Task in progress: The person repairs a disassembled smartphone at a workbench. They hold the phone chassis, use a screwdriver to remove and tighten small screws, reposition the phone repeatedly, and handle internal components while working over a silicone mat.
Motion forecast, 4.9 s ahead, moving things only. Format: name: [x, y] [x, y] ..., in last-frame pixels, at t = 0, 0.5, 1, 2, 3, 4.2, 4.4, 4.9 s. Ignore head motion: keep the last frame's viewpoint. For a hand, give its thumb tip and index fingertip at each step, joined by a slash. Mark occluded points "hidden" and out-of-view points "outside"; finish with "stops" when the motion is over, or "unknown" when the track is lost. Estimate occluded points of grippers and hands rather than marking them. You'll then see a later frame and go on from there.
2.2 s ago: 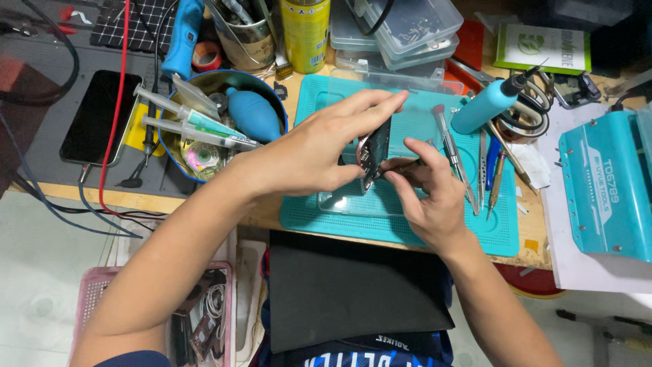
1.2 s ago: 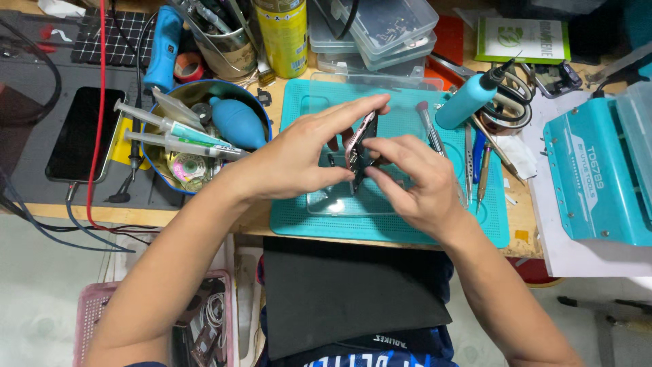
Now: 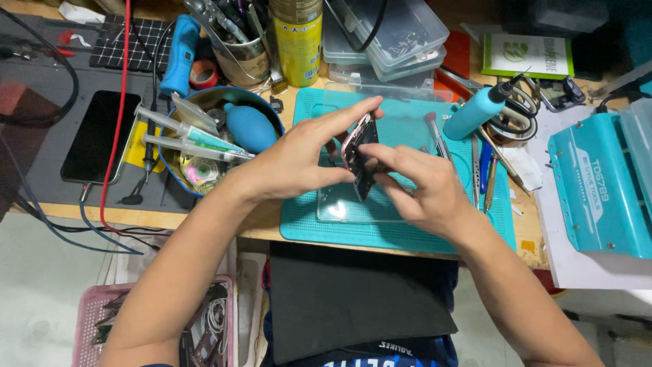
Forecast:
opened smartphone chassis: [361, 155] [360, 155] [358, 155] [360, 156] [346, 159] [369, 165] stops
brass precision screwdriver: [381, 167] [381, 168] [382, 169] [393, 171] [421, 169] [397, 172] [397, 171] [388, 168]
left hand: [347, 180]/[375, 95] [347, 180]/[374, 94] [348, 182]/[374, 91] [347, 179]/[373, 91] [330, 183]/[349, 99] [361, 199]/[397, 111] [361, 200]/[397, 112] [359, 196]/[392, 111]
right hand: [374, 183]/[364, 152] [374, 186]/[360, 151] [371, 189]/[364, 144] [376, 189]/[382, 139] [408, 177]/[413, 157] [388, 181]/[400, 146] [386, 181]/[397, 145] [382, 179]/[377, 150]

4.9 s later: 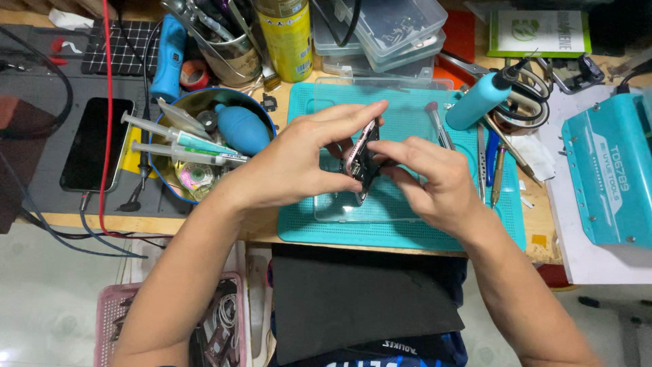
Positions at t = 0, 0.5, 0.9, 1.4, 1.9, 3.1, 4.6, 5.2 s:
opened smartphone chassis: [364, 161] [359, 159] [356, 157] [356, 158] [356, 158] [346, 177] [354, 191] [354, 188]
brass precision screwdriver: [387, 163] [387, 161] [387, 159] [387, 157] [387, 160] [446, 149] [417, 169] [407, 165]
left hand: [357, 193]/[387, 103] [351, 188]/[378, 100] [349, 186]/[376, 98] [349, 186]/[376, 100] [347, 187]/[373, 98] [322, 198]/[317, 138] [365, 218]/[365, 176] [366, 219]/[367, 174]
right hand: [382, 174]/[375, 145] [382, 174]/[370, 139] [380, 175]/[370, 133] [378, 173]/[374, 127] [378, 174]/[370, 127] [440, 154]/[441, 146] [404, 178]/[422, 142] [399, 170]/[405, 130]

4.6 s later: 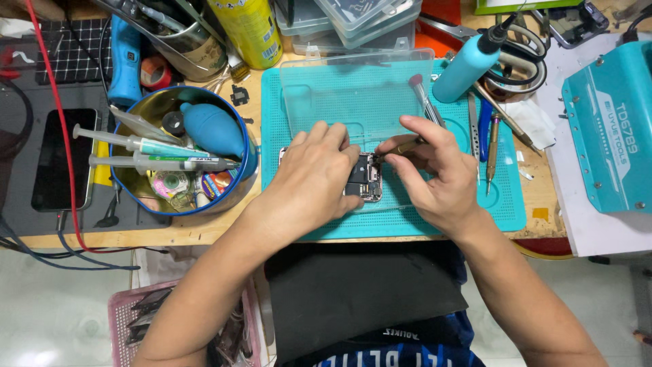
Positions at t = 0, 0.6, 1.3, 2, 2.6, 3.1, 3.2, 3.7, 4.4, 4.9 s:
brass precision screwdriver: [403, 148] [391, 145] [392, 142] [416, 132] [408, 133] [420, 124] [408, 133] [393, 135] [391, 137] [373, 147]
left hand: [355, 204]/[351, 160] [357, 205]/[353, 158] [356, 201]/[369, 137] [353, 203]/[355, 140] [345, 202]/[349, 146] [346, 204]/[349, 146] [346, 204]/[350, 147] [345, 206]/[348, 147] stops
right hand: [391, 158]/[406, 118] [384, 151]/[385, 107] [383, 157]/[384, 109] [402, 146]/[422, 90] [393, 143]/[400, 128] [401, 137]/[415, 120] [391, 143]/[407, 124] [381, 145]/[392, 108] [372, 147]/[391, 116] [373, 160]/[366, 124]

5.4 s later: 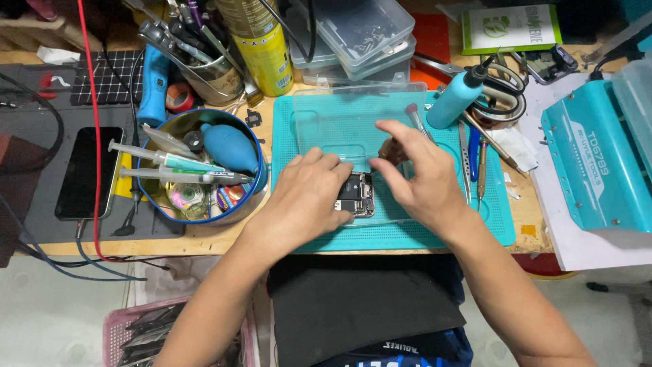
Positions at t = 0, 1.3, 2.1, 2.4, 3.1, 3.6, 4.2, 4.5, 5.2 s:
opened smartphone chassis: [337, 193] [345, 189] [305, 140] [322, 149] [369, 183] [370, 188] [365, 194] [335, 195] [339, 194]
brass precision screwdriver: [387, 158] [378, 147] [420, 139] [441, 135] [403, 147] [401, 145] [399, 139] [382, 137] [384, 161]
left hand: [346, 222]/[347, 174] [356, 212]/[355, 159] [300, 119]/[304, 90] [307, 133]/[315, 103] [364, 163]/[372, 134] [366, 169]/[373, 139] [364, 175]/[374, 153] [347, 169]/[361, 149] [357, 206]/[354, 165]
right hand: [372, 168]/[377, 124] [372, 158]/[372, 107] [411, 141]/[415, 132] [422, 136]/[435, 128] [385, 151]/[414, 120] [386, 148]/[412, 118] [368, 140]/[397, 106] [367, 140]/[378, 95] [362, 165]/[368, 129]

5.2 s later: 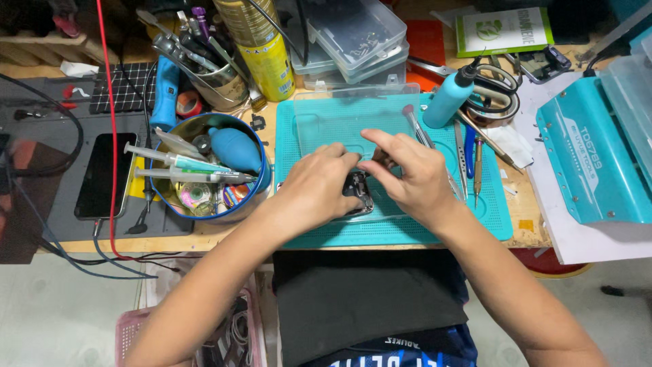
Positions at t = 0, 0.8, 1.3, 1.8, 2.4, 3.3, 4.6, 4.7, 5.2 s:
opened smartphone chassis: [341, 195] [336, 191] [325, 191] stops
brass precision screwdriver: [383, 161] [383, 159] [388, 151] [376, 163] [413, 144] [390, 161] [412, 142] [399, 146] [386, 151]
left hand: [359, 206]/[355, 166] [340, 214]/[347, 169] [357, 180]/[366, 139] [349, 211]/[351, 159] [349, 212]/[350, 159] [352, 211]/[350, 164] [352, 209]/[348, 177] stops
right hand: [362, 166]/[367, 130] [370, 172]/[364, 131] [373, 162]/[379, 121] [371, 176]/[368, 128] [399, 156]/[404, 127] [383, 171]/[388, 132] [401, 151]/[409, 141] [390, 154]/[398, 142] [374, 159]/[386, 143]

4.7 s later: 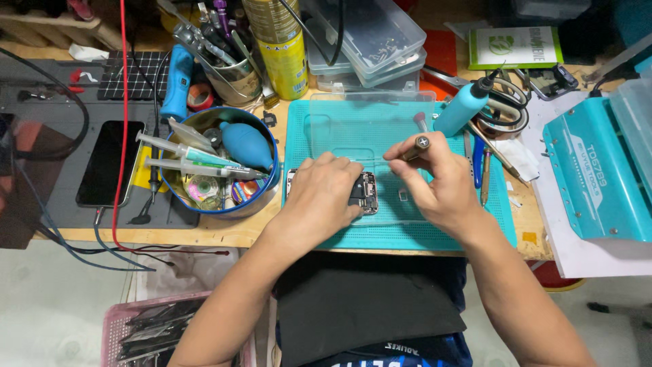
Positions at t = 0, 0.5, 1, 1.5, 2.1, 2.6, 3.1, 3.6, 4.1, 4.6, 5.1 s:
brass precision screwdriver: [410, 153] [395, 157] [396, 153] [387, 156] [377, 164] [381, 159] [385, 155] [421, 151] [400, 160] [395, 162] [391, 164]
left hand: [357, 213]/[355, 181] [359, 214]/[356, 181] [358, 214]/[355, 181] [357, 216]/[355, 181] [357, 214]/[355, 183] [358, 215]/[355, 182] [357, 214]/[354, 182] [363, 214]/[364, 178] stops
right hand: [399, 160]/[408, 149] [383, 165]/[395, 149] [379, 164]/[397, 126] [382, 167]/[382, 131] [376, 172]/[369, 135] [379, 171]/[376, 126] [371, 170]/[383, 116] [409, 160]/[412, 151] [388, 169]/[396, 150] [383, 170]/[397, 132] [379, 166]/[382, 131]

